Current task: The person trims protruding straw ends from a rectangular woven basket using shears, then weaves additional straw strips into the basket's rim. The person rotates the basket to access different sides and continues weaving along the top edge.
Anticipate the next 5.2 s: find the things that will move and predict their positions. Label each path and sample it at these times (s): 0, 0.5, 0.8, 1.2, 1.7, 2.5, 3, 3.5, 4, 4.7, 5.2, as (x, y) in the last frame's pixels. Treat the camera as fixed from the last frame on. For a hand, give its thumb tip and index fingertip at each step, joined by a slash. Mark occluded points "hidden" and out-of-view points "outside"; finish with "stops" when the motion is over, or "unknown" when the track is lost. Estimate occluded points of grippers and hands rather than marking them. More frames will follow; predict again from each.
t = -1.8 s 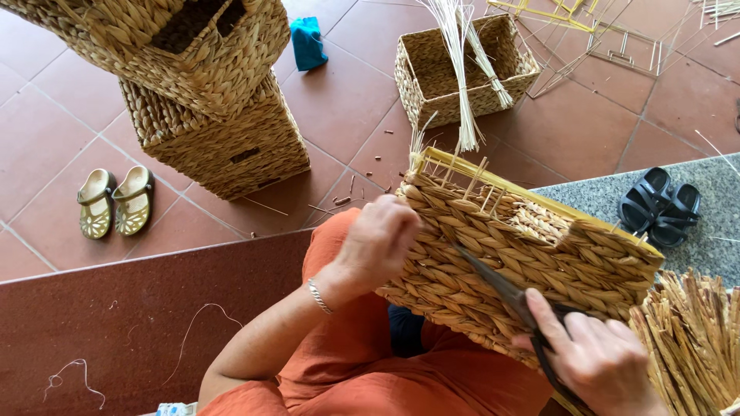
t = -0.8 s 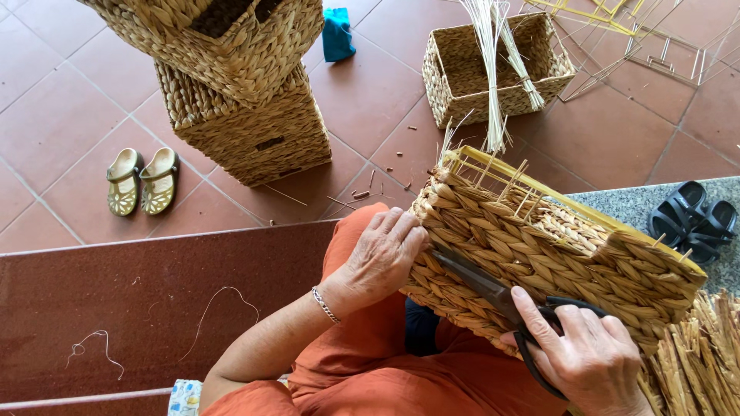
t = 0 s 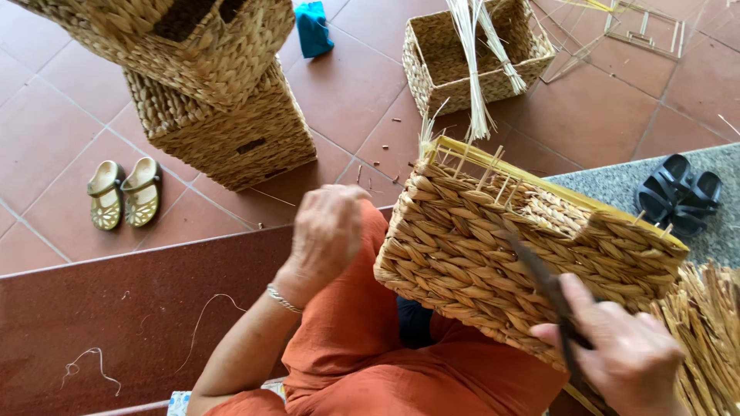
unfinished woven basket with yellow rim: (523, 254) (512, 254) (507, 253) (495, 251) (476, 245) (434, 247) (443, 257) (551, 288) (512, 289) stops
large black shears: (557, 300) (660, 351) (674, 367) (636, 398) outside outside outside hidden hidden hidden hidden
long dried straw strip: hidden hidden hidden hidden hidden hidden (657, 352) (649, 324) (705, 295) (691, 289) (638, 284)
left hand: (361, 200)/(367, 187) (378, 231)/(382, 228) (372, 233)/(372, 231) (379, 254)/(373, 235) (367, 226)/(346, 178) (350, 239)/(336, 193) (357, 259)/(341, 217) (440, 241)/(449, 232) (465, 242)/(459, 231) (480, 233)/(462, 236) (474, 238)/(464, 244)
right hand: (538, 323)/(572, 275) (606, 366)/(661, 328) (613, 373)/(662, 341) (586, 395)/(627, 385) outside outside (674, 374)/(670, 377) (677, 346)/(690, 341) (600, 272)/(604, 263) (561, 256)/(572, 252) (516, 239)/(531, 242)

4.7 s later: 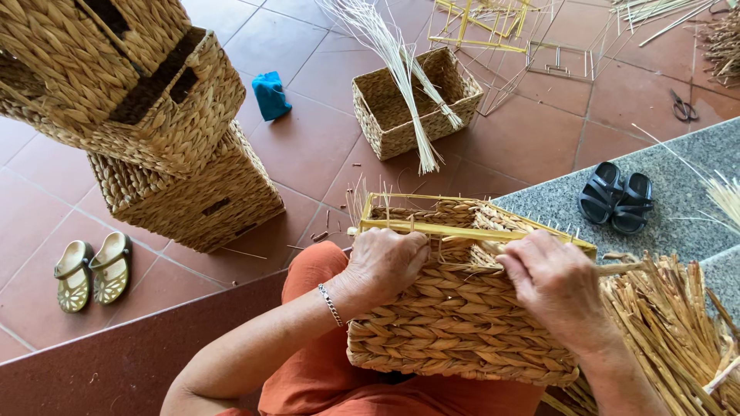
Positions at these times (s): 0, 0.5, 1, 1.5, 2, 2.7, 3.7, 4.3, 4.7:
unfinished woven basket with yellow rim: (465, 295) (463, 298) (466, 297) (470, 294) (472, 288) stops
long dried straw strip: (601, 270) (557, 272) (510, 254) (467, 256) (451, 283) (373, 276) (358, 264) (340, 252) (395, 237)
left hand: (426, 249)/(413, 254) (417, 254)/(409, 260) (351, 282)/(352, 286) (282, 337)/(285, 342) (381, 324)/(391, 283) (388, 261)/(396, 222) (352, 265)/(352, 253) (354, 267)/(364, 253) (398, 252)/(398, 237)
right hand: (499, 260)/(508, 254) (458, 250)/(472, 251) (472, 257)/(497, 259) (457, 263)/(480, 259) (461, 369)/(461, 343) (426, 266)/(418, 252) (418, 248)/(429, 254) (412, 266)/(404, 245) (418, 253)/(414, 242)

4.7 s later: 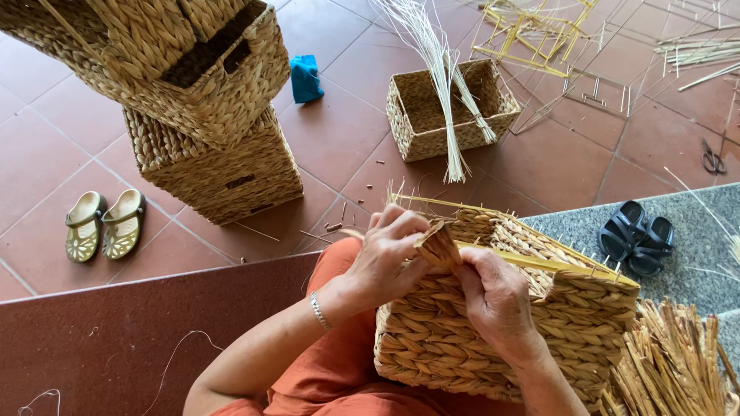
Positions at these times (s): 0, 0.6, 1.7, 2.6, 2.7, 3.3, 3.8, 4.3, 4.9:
unfinished woven basket with yellow rim: (499, 303) (499, 294) (499, 295) (491, 297) (492, 294) (489, 295) (491, 293) (491, 287) (488, 284)
long dried straw strip: (434, 245) (408, 281) (377, 296) (316, 274) (312, 256) (430, 365) (403, 337) (421, 266) (355, 253)
left hand: (434, 260)/(437, 245) (387, 267)/(378, 226) (408, 246)/(400, 246) (267, 282)/(267, 262) (238, 241)/(231, 223) (401, 320)/(419, 290) (406, 255)/(415, 247) (341, 234)/(336, 234) (240, 224)/(235, 217)
right hand: (454, 265)/(452, 253) (435, 269)/(432, 256) (435, 268)/(424, 257) (411, 283)/(414, 269) (412, 285)/(418, 277) (424, 274)/(422, 260) (420, 279)/(416, 256) (448, 283)/(462, 283) (418, 271)/(417, 260)

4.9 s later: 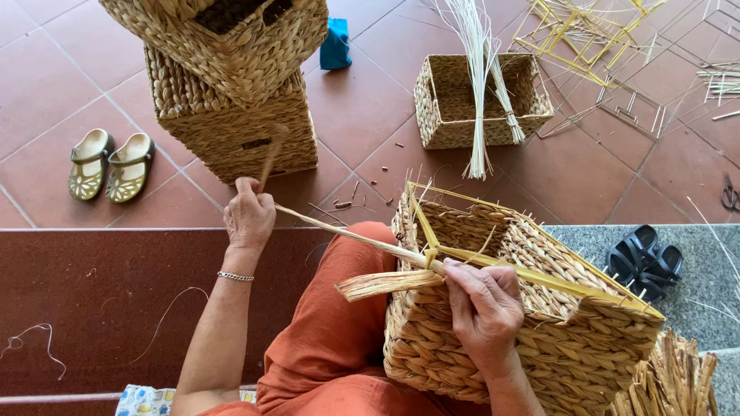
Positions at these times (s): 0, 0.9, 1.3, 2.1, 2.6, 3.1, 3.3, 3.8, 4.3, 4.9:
unfinished woven basket with yellow rim: (520, 303) (524, 310) (524, 309) (541, 281) (442, 253) (443, 255) (435, 257) (422, 250) (438, 253) (432, 255)
long dried straw strip: (376, 244) (384, 300) (384, 282) (443, 250) (482, 289) (471, 311) (487, 316) (528, 296) (531, 310) (500, 324)
left hand: (258, 194)/(254, 185) (402, 301)/(408, 278) (418, 287)/(420, 273) (380, 211)/(374, 194) (335, 191)/(326, 191) (365, 211)/(363, 185) (460, 272)/(466, 268) (541, 283)/(528, 274) (516, 309)/(537, 284) (507, 272)/(505, 268)
right hand: (445, 276)/(448, 265) (440, 265)/(454, 266) (444, 260)/(455, 255) (529, 215)/(556, 222) (590, 256)/(605, 258) (552, 290)/(558, 276) (553, 284)/(558, 274) (554, 287)/(553, 281) (543, 282)/(542, 272) (540, 274)/(545, 271)

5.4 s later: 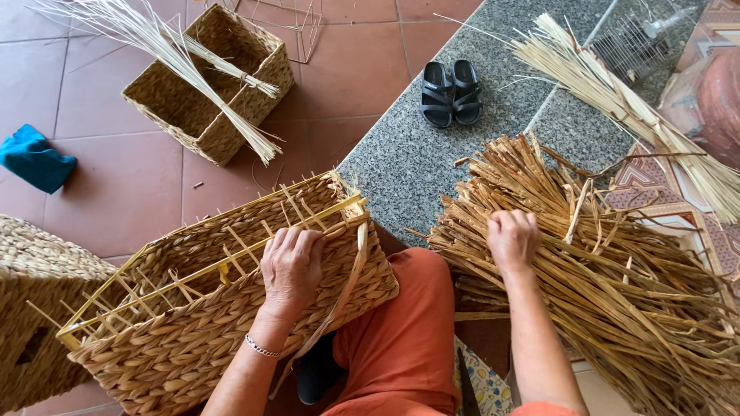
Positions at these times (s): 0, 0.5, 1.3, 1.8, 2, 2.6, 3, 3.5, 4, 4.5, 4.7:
unfinished woven basket with yellow rim: (237, 298) (245, 297) (262, 288) (246, 290) (248, 290) (245, 293) (250, 290) stops
long dried straw strip: (345, 295) (366, 242) (353, 291) (357, 284) (356, 284) (323, 270) (236, 225) (229, 276) (224, 336) (242, 311) (223, 332)
long dried straw strip: hidden (526, 292) outside (223, 273) (226, 275) (324, 234) (326, 274) (347, 237) (322, 300) (337, 266) (315, 251)
left hand: (323, 240)/(318, 239) (357, 257)/(350, 242) (41, 301)/(73, 267) (356, 227)/(355, 221) (358, 226)/(353, 222) (337, 259)/(342, 244) (330, 228)/(323, 232) (355, 257)/(353, 251) (297, 267)/(294, 267) (334, 300)/(317, 279) (288, 279)/(294, 266)
right hand: (494, 215)/(495, 219) (448, 241)/(442, 241) (358, 218)/(360, 214) (369, 229)/(370, 226) (365, 220)/(368, 216) (346, 220)/(339, 219) (355, 221)/(345, 214) (343, 218)/(338, 214) (335, 213)/(343, 214) (332, 214)/(326, 211) (350, 244)/(335, 220)

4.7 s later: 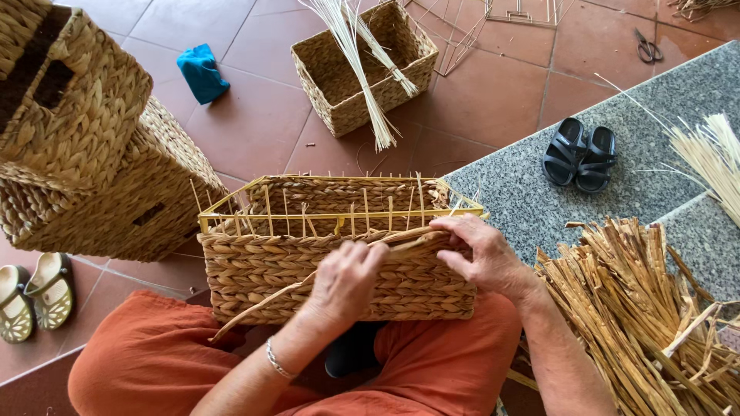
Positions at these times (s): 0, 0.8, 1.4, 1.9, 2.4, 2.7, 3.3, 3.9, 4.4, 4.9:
long dried straw strip: (303, 283) (286, 305) (382, 296) (374, 315) (300, 294) (309, 220) (302, 255) (273, 264) (344, 242) (345, 241)
long dried straw strip: (405, 247) (355, 261) (392, 236) (383, 253) (401, 243) (407, 242) (417, 245) (357, 297) (363, 291) (363, 291)
left hand: (368, 262)/(378, 253) (428, 211)/(422, 209) (371, 252)/(370, 224) (365, 262)/(357, 262) (374, 269)/(389, 257) (392, 234)/(396, 210) (412, 247)/(414, 227) (347, 242)/(335, 243) (335, 246)/(317, 246) (333, 253)/(318, 246)
right hand: (441, 255)/(436, 227) (444, 230)/(439, 221) (430, 246)/(426, 234) (423, 226)/(430, 225) (422, 233)/(418, 223) (427, 235)/(422, 226) (419, 233)/(414, 228) (414, 222)/(417, 225) (488, 241)/(493, 243) (566, 292)/(566, 293)

